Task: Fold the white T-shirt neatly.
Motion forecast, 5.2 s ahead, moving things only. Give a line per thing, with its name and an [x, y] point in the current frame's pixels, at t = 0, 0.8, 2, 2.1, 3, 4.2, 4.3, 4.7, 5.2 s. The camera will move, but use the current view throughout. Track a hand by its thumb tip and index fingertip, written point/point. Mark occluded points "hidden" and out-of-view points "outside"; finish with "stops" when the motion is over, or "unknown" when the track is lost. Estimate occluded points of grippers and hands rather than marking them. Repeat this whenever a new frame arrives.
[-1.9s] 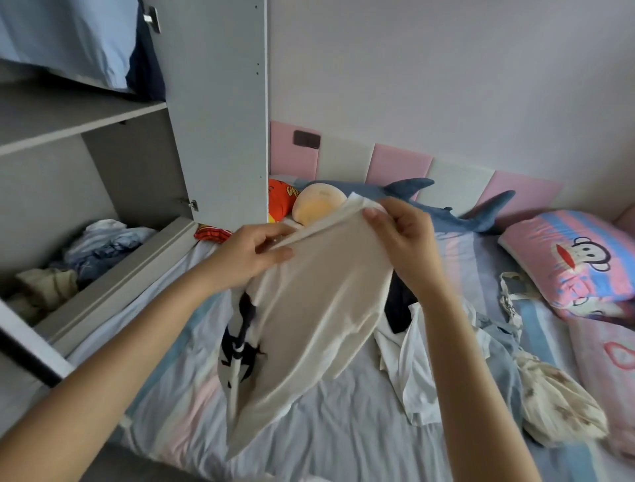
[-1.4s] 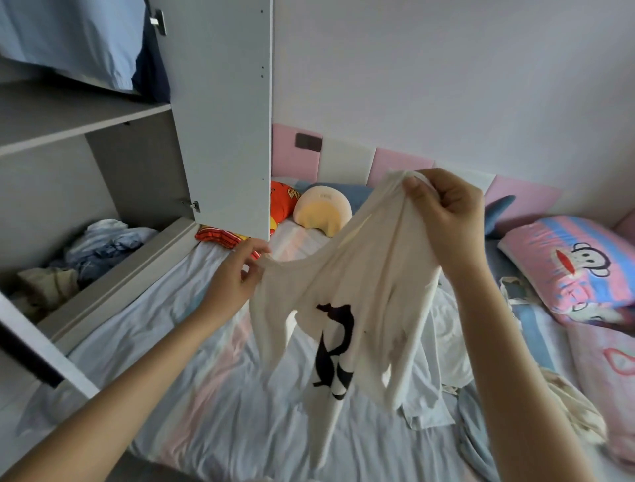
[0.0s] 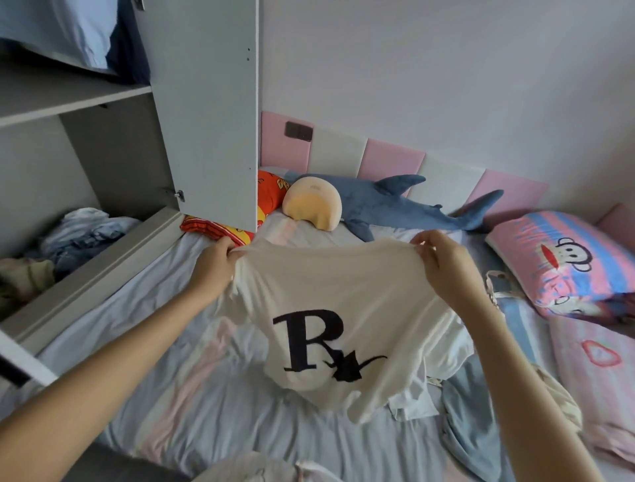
white T-shirt with black R and star logo: [339, 318] [342, 300] [287, 183] [284, 183] [269, 339] [280, 340] [280, 338] [282, 331] [281, 330]
left hand: [238, 248]/[233, 258] [252, 215]/[256, 218] [206, 108]/[216, 110] [208, 128]/[220, 130] [185, 408]/[188, 412] [277, 288]/[275, 275] stops
right hand: [422, 246]/[414, 242] [459, 241]/[447, 247] [410, 164]/[407, 149] [397, 178]/[389, 169] [329, 436]/[325, 435] [333, 285]/[346, 283] [338, 286]/[345, 289] [346, 282]/[347, 282] [327, 286]/[339, 280]

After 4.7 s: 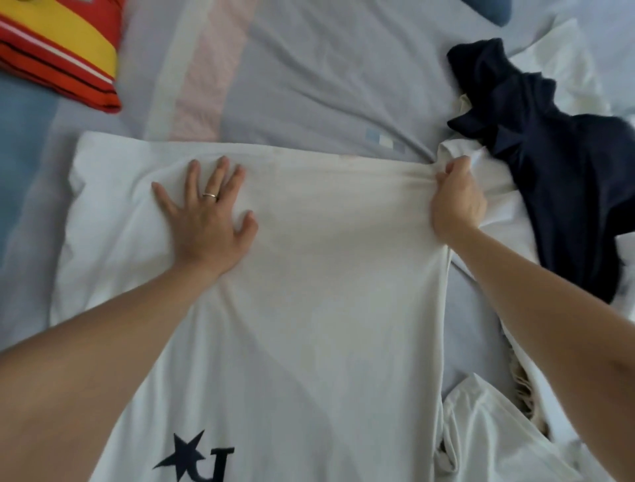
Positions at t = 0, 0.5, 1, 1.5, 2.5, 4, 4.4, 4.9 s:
white T-shirt with black R and star logo: [288, 353] [285, 352] [260, 335] [224, 305] [234, 321] [267, 400] [278, 432] outside
left hand: [247, 217]/[238, 172] [248, 216]/[237, 171] [78, 169]/[74, 136] [71, 187]/[87, 163] [123, 185]/[132, 144] outside outside outside
right hand: [451, 173]/[453, 172] [398, 191]/[429, 165] [256, 201]/[270, 164] [255, 202]/[272, 165] [251, 202]/[268, 162] outside outside outside

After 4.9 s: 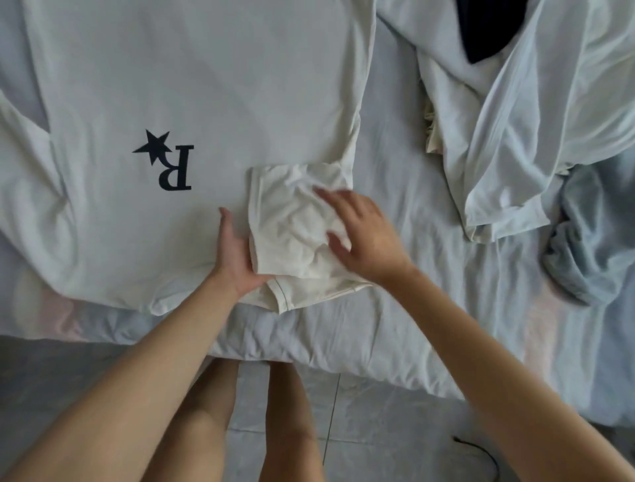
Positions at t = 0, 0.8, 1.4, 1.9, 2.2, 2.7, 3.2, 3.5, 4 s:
white T-shirt with black R and star logo: [213, 99] [198, 105] [193, 102] [196, 111] [199, 116] [203, 116] [209, 117] [209, 111] [214, 112]
left hand: [232, 202]/[286, 210] [252, 246]/[248, 232] [214, 207]/[210, 210] [248, 222]/[214, 214] [339, 266]/[329, 266] [345, 286]/[326, 280] [282, 237]/[247, 189] [269, 186]/[268, 145] [287, 144]/[293, 107]
right hand: [330, 229]/[323, 182] [281, 168]/[298, 163] [273, 129]/[261, 120] [314, 118]/[326, 134] [335, 154]/[338, 153] [353, 154]/[356, 143] [303, 141]/[303, 102] [331, 171]/[336, 137] [330, 159]/[350, 127]

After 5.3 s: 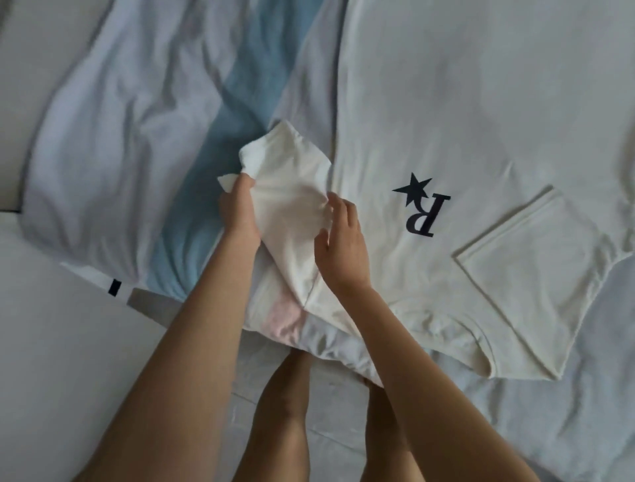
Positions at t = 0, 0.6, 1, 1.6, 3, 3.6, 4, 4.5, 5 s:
white T-shirt with black R and star logo: [476, 159] [470, 146] [486, 157] [496, 171] [506, 159] [498, 165] [492, 169] [500, 181] [497, 196]
left hand: [256, 178]/[254, 182] [306, 193]/[295, 192] [320, 302]/[334, 265] [369, 243]/[366, 243] [361, 262]/[357, 219] [333, 311]/[343, 272] [349, 302]/[376, 287] [330, 297]/[363, 293] [364, 287]/[364, 294]
right hand: [327, 232]/[329, 192] [362, 178]/[333, 177] [417, 246]/[412, 235] [434, 264]/[437, 233] [396, 231]/[411, 194] [390, 299]/[398, 264] [504, 379]/[509, 334] [550, 356]/[517, 320] [571, 349]/[523, 336]

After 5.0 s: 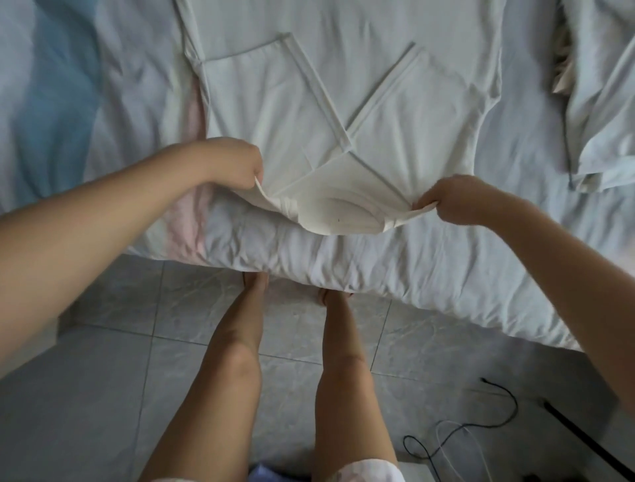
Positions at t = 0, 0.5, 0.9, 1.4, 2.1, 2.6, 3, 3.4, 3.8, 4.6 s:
white T-shirt with black R and star logo: [342, 50] [338, 169] [342, 112] [336, 107] [335, 92] [331, 105] [331, 101] [330, 113] [339, 123] [342, 116]
left hand: [242, 180]/[251, 191] [230, 324]/[237, 317] [205, 111]/[213, 109] outside [220, 145]/[204, 134] [190, 172]/[183, 167] [305, 150]/[308, 105] [248, 110]/[233, 62] [263, 24]/outside [284, 152]/[276, 109]
right hand: [447, 198]/[412, 201] [452, 316]/[420, 317] [509, 158]/[503, 148] [468, 0]/[466, 21] [472, 142]/[466, 157] [486, 174]/[483, 187] [334, 139]/[332, 104] [431, 85]/[458, 50] [427, 34]/outside [451, 150]/[493, 150]

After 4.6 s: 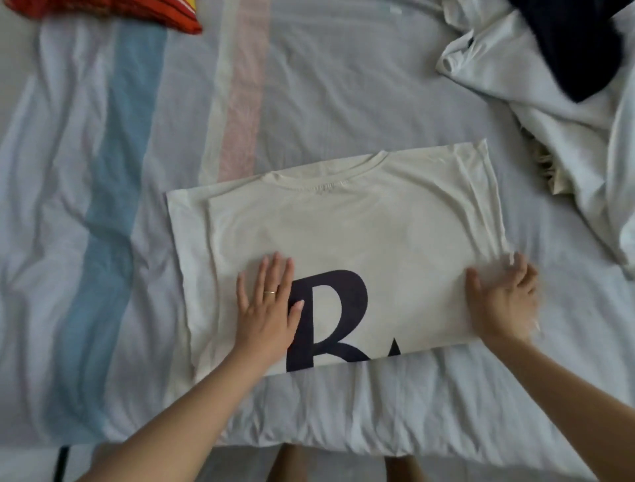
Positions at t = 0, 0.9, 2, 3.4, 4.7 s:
white T-shirt with black R and star logo: [347, 260] [256, 275] [231, 284] [242, 272] [246, 278]
left hand: [298, 307]/[285, 268] [219, 342]/[204, 331] [196, 386]/[188, 361] [204, 369]/[194, 372] [183, 366]/[182, 380]
right hand: [470, 271]/[516, 260] [217, 330]/[224, 277] [207, 290]/[185, 302] [174, 192]/[170, 165] [372, 344]/[366, 335]

